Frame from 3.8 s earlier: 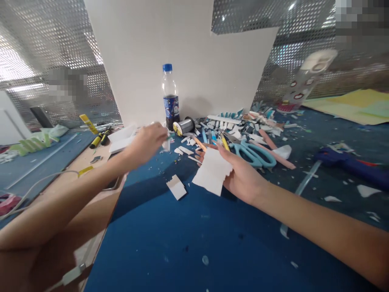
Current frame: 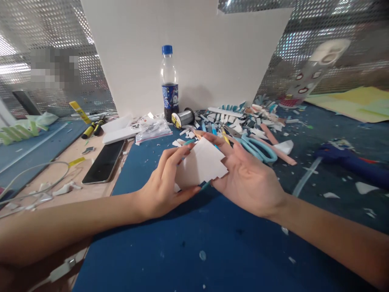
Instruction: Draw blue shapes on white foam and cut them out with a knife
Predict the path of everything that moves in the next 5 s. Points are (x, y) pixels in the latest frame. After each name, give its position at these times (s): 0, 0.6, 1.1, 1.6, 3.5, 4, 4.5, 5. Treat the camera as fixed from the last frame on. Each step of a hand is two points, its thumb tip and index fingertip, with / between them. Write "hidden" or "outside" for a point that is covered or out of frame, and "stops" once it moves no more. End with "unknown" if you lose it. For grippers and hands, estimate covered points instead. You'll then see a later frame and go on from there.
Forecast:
white foam sheet piece: (201, 164) (207, 165) (210, 161) (209, 180) (218, 185) (221, 187) (219, 191) (227, 205)
left hand: (199, 184)/(192, 145) (199, 204)/(194, 146) (190, 188)/(184, 155) (190, 201)/(173, 161) (167, 163)/(165, 154) (171, 167)/(175, 158) (184, 176)/(183, 183) (193, 196)/(185, 198)
right hand: (229, 135)/(204, 134) (208, 188)/(190, 152) (199, 179)/(210, 143) (219, 166)/(183, 163) (228, 181)/(202, 179) (231, 183)/(202, 178) (215, 183)/(203, 190) (206, 178)/(202, 191)

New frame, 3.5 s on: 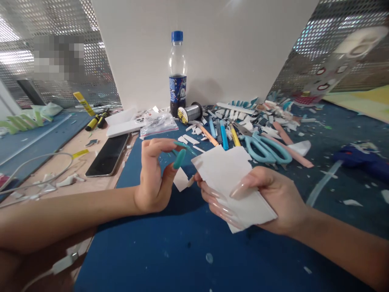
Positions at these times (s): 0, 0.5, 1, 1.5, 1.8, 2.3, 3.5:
white foam sheet piece: (233, 187) (235, 189) (231, 192) (239, 208) (240, 210) (241, 205) (241, 197)
left hand: (175, 160)/(174, 149) (179, 164)/(184, 155) (192, 174)/(190, 181) (200, 195)/(191, 197) (202, 194)/(192, 199) (193, 178)/(190, 186) (188, 170)/(185, 179)
right hand: (244, 183)/(214, 179) (246, 185)/(213, 178) (227, 184)/(212, 190) (216, 178)/(213, 191) (214, 177)/(217, 197) (211, 166)/(210, 194) (221, 156)/(202, 166)

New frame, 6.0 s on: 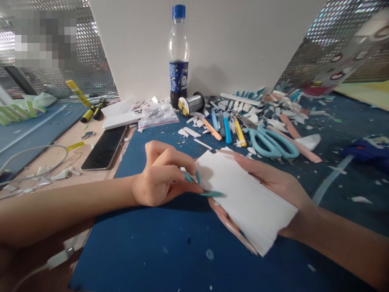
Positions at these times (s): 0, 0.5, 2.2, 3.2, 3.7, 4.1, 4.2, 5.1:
white foam sheet piece: (244, 198) (245, 196) (241, 200) (238, 203) (239, 198) (242, 194) (244, 194) (247, 197)
left hand: (214, 187)/(183, 188) (209, 177)/(189, 175) (199, 203)/(195, 186) (200, 201)/(191, 191) (198, 190)/(186, 189) (195, 183)/(189, 180) (195, 184)/(189, 178) (197, 168)/(191, 176)

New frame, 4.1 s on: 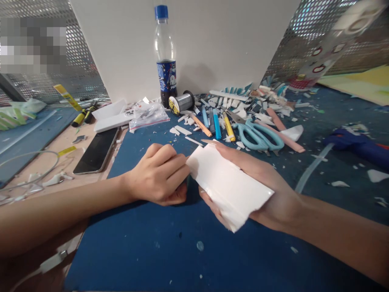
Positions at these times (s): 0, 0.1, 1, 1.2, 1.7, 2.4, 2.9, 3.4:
white foam sheet piece: (229, 186) (230, 185) (229, 187) (228, 189) (212, 182) (205, 152) (202, 148) (200, 153)
left hand: (185, 179)/(179, 176) (184, 179)/(179, 175) (185, 163)/(180, 171) (168, 128)/(163, 143) (141, 94)/(137, 73) (196, 165)/(177, 172) (194, 176)/(177, 176) (187, 172)/(175, 178)

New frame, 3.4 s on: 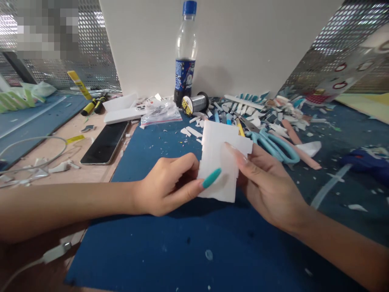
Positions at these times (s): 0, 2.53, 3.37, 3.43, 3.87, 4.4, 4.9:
white foam sheet piece: (222, 161) (250, 222) (234, 192) (235, 192) (233, 191) (232, 196) (232, 196)
left hand: (208, 179)/(191, 183) (243, 207)/(228, 184) (245, 212)/(220, 162) (241, 203)/(214, 156) (231, 182)/(218, 150) (221, 176)/(231, 146) (222, 182)/(227, 161)
right hand: (232, 151)/(222, 144) (219, 206)/(208, 203) (208, 205)/(198, 198) (209, 205)/(198, 195) (210, 199)/(198, 195) (211, 196)/(204, 202) (210, 200)/(206, 207)

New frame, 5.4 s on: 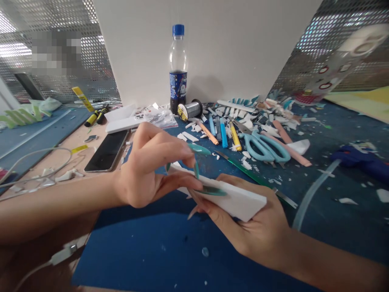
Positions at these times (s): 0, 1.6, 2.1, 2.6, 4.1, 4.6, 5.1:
white foam sheet piece: (220, 194) (220, 186) (220, 188) (221, 191) (220, 194) (220, 185) (220, 188)
right hand: (202, 200)/(200, 207) (205, 194)/(197, 196) (207, 194)/(199, 199) (208, 194)/(200, 198) (205, 197)/(200, 201) (205, 195)/(199, 196) (204, 197)/(200, 201)

